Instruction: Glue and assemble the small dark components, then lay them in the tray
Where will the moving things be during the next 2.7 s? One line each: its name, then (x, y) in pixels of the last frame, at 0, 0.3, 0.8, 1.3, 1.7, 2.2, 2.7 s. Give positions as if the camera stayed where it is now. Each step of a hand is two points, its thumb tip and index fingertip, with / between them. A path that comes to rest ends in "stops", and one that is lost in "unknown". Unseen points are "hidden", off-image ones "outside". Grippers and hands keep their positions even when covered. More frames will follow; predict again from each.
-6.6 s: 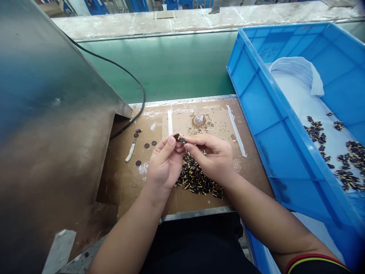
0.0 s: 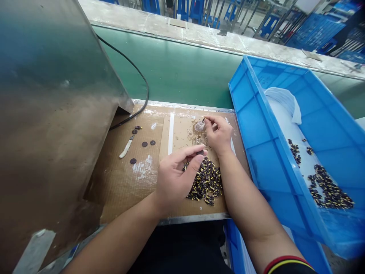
dark round disc: (201, 153) (189, 143) (190, 142) (185, 139) (182, 138) (177, 135) (178, 138)
small dark and yellow piece: (204, 119) (220, 111) (211, 136) (200, 148) (207, 141) (189, 141) (186, 142)
left hand: (200, 157)/(203, 147) (190, 142)/(194, 141) (193, 146)/(187, 137) (187, 145)/(187, 137) (190, 153)/(193, 147) (177, 138)/(176, 136) (178, 140)/(177, 138)
right hand: (207, 121)/(204, 119) (220, 118)/(217, 112) (214, 133)/(213, 135) (204, 144)/(203, 144) (208, 138)/(208, 139) (193, 145)/(191, 138) (188, 149)/(189, 142)

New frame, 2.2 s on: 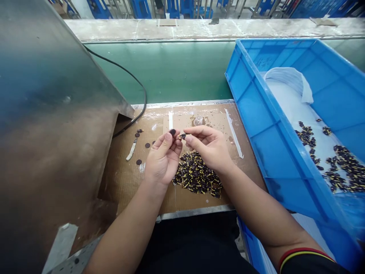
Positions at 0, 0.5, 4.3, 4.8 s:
right hand: (187, 139)/(185, 133) (183, 144)/(183, 137) (292, 228)/(291, 236) (179, 188)/(179, 186)

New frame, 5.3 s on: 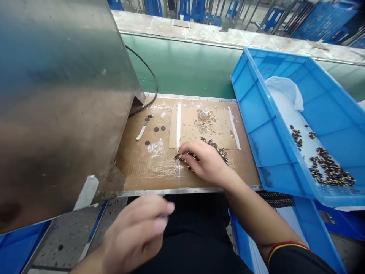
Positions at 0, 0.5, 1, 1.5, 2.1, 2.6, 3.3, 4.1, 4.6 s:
dark round disc: hidden (200, 124) (200, 122) (199, 120) (193, 117) (192, 116) (190, 115) (189, 117) (192, 117)
small dark and yellow piece: hidden (210, 105) (208, 106) (210, 103) (214, 113) (205, 121) (199, 121) (194, 120) (195, 120)
right hand: (187, 153)/(181, 153) (213, 105)/(210, 104) (211, 105)/(206, 104) (215, 104)/(210, 102) (218, 110)/(216, 110) (208, 118)/(208, 119) (204, 120)/(202, 117) (197, 127)/(197, 120) (198, 128)/(196, 121)

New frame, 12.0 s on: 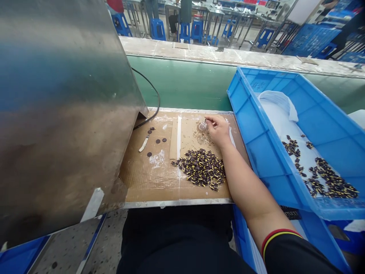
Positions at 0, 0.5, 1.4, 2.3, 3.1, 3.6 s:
small dark and yellow piece: (206, 121) (209, 117) (209, 131) (211, 131) (197, 130) (197, 130)
right hand: (208, 121)/(204, 119) (216, 117)/(213, 114) (211, 130)/(213, 130) (213, 130)/(212, 129) (199, 137)/(198, 130) (200, 135)/(198, 131)

